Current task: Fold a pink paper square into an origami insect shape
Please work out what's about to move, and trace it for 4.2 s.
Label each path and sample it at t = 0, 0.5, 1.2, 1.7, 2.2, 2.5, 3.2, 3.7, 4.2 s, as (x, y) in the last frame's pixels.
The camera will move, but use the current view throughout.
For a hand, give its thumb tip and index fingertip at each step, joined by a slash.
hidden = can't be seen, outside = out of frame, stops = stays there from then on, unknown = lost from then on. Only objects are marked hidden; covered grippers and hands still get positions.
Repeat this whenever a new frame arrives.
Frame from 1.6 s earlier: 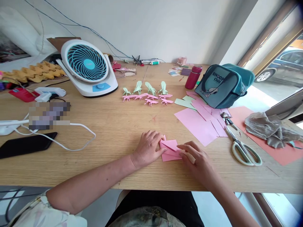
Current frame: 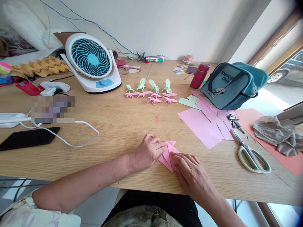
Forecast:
folded pink paper square: (169, 155) (169, 154) (170, 158) (170, 162) (174, 175) (173, 178) (171, 161) (173, 158) (172, 158)
left hand: (164, 152)/(167, 150) (163, 152)/(167, 151) (167, 159)/(170, 156) (169, 164)/(168, 158) (166, 200)/(171, 179) (163, 202)/(172, 186) (169, 171)/(172, 170) (167, 166)/(164, 167) (168, 166)/(166, 167)
right hand: (176, 166)/(168, 157) (175, 170)/(167, 160) (181, 182)/(172, 175) (172, 189)/(168, 171) (180, 197)/(172, 189) (180, 197)/(172, 193) (177, 174)/(171, 174) (182, 174)/(176, 174) (185, 172)/(175, 165)

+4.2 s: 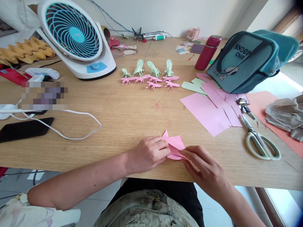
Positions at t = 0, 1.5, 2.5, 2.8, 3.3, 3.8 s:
left hand: (169, 154)/(167, 155) (179, 150)/(174, 152) (178, 150)/(173, 152) (179, 150)/(172, 151) (174, 147)/(173, 146) (164, 153)/(171, 155)
right hand: (187, 160)/(177, 153) (189, 154)/(191, 161) (198, 167)/(184, 158) (198, 167)/(184, 161) (196, 166)/(181, 155) (195, 164)/(180, 155)

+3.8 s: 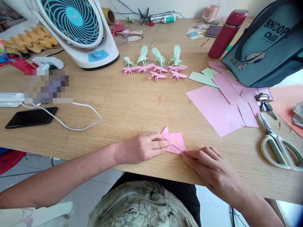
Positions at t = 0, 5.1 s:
folded pink paper square: (173, 143) (168, 151)
left hand: (161, 151)/(170, 153) (164, 176)/(167, 146)
right hand: (195, 166)/(179, 155) (184, 161)/(176, 155)

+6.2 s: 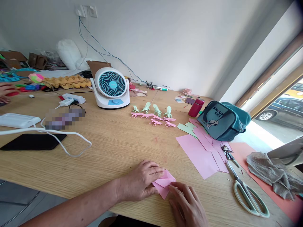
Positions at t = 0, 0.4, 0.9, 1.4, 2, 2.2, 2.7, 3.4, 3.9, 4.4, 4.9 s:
folded pink paper square: (164, 183) (164, 183) (163, 184) (163, 185) (162, 187) (163, 185) (162, 187) (160, 188) (160, 188) (160, 186) (161, 184)
left hand: (160, 193)/(167, 175) (160, 190)/(167, 175) (159, 187)/(166, 178) (158, 187)/(170, 177) (158, 186)/(163, 187) (159, 183)/(165, 182) (157, 191)/(166, 183) (156, 197)/(166, 185) (159, 199)/(163, 187) (160, 203)/(164, 187) (160, 189)/(163, 186)
right hand: (174, 199)/(168, 188) (173, 198)/(169, 185) (171, 193)/(165, 182) (170, 189)/(164, 175) (172, 187)/(166, 178) (174, 188)/(169, 178) (173, 191)/(167, 179) (167, 196)/(158, 183) (169, 197)/(160, 185) (169, 197)/(160, 185) (165, 195)/(159, 186)

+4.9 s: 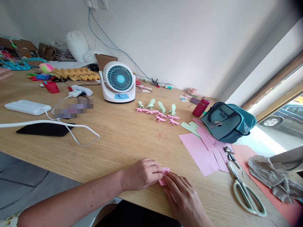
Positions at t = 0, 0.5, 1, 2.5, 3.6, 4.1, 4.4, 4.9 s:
folded pink paper square: (164, 176) (164, 175) (164, 174) (165, 172) (166, 170) (167, 170) (167, 170) (165, 171)
left hand: (162, 180)/(165, 178) (163, 181)/(168, 176) (161, 180)/(168, 177) (159, 174)/(164, 176) (158, 171)/(158, 176) (162, 170)/(165, 173) (164, 170)/(172, 170) (161, 171)/(166, 175)
right hand: (167, 186)/(162, 177) (166, 183)/(162, 179) (164, 182)/(160, 181) (164, 177)/(165, 182) (169, 176)/(168, 183) (167, 173)/(167, 175) (169, 173)/(168, 176) (169, 174)/(164, 166)

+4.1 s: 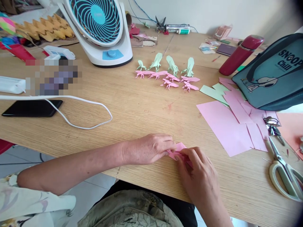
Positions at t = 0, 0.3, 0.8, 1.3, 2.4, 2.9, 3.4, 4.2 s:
left hand: (173, 153)/(176, 157) (174, 154)/(185, 153) (171, 155)/(177, 158) (153, 157)/(166, 155) (158, 172)/(176, 158) (162, 193)/(180, 158) (163, 193)/(178, 157) (163, 193)/(176, 159)
right hand: (179, 156)/(179, 156) (181, 156)/(180, 157) (181, 157)/(174, 147) (181, 159)/(172, 155) (179, 158)/(173, 156) (188, 166)/(176, 157) (187, 175)/(175, 159) (191, 176)/(181, 159)

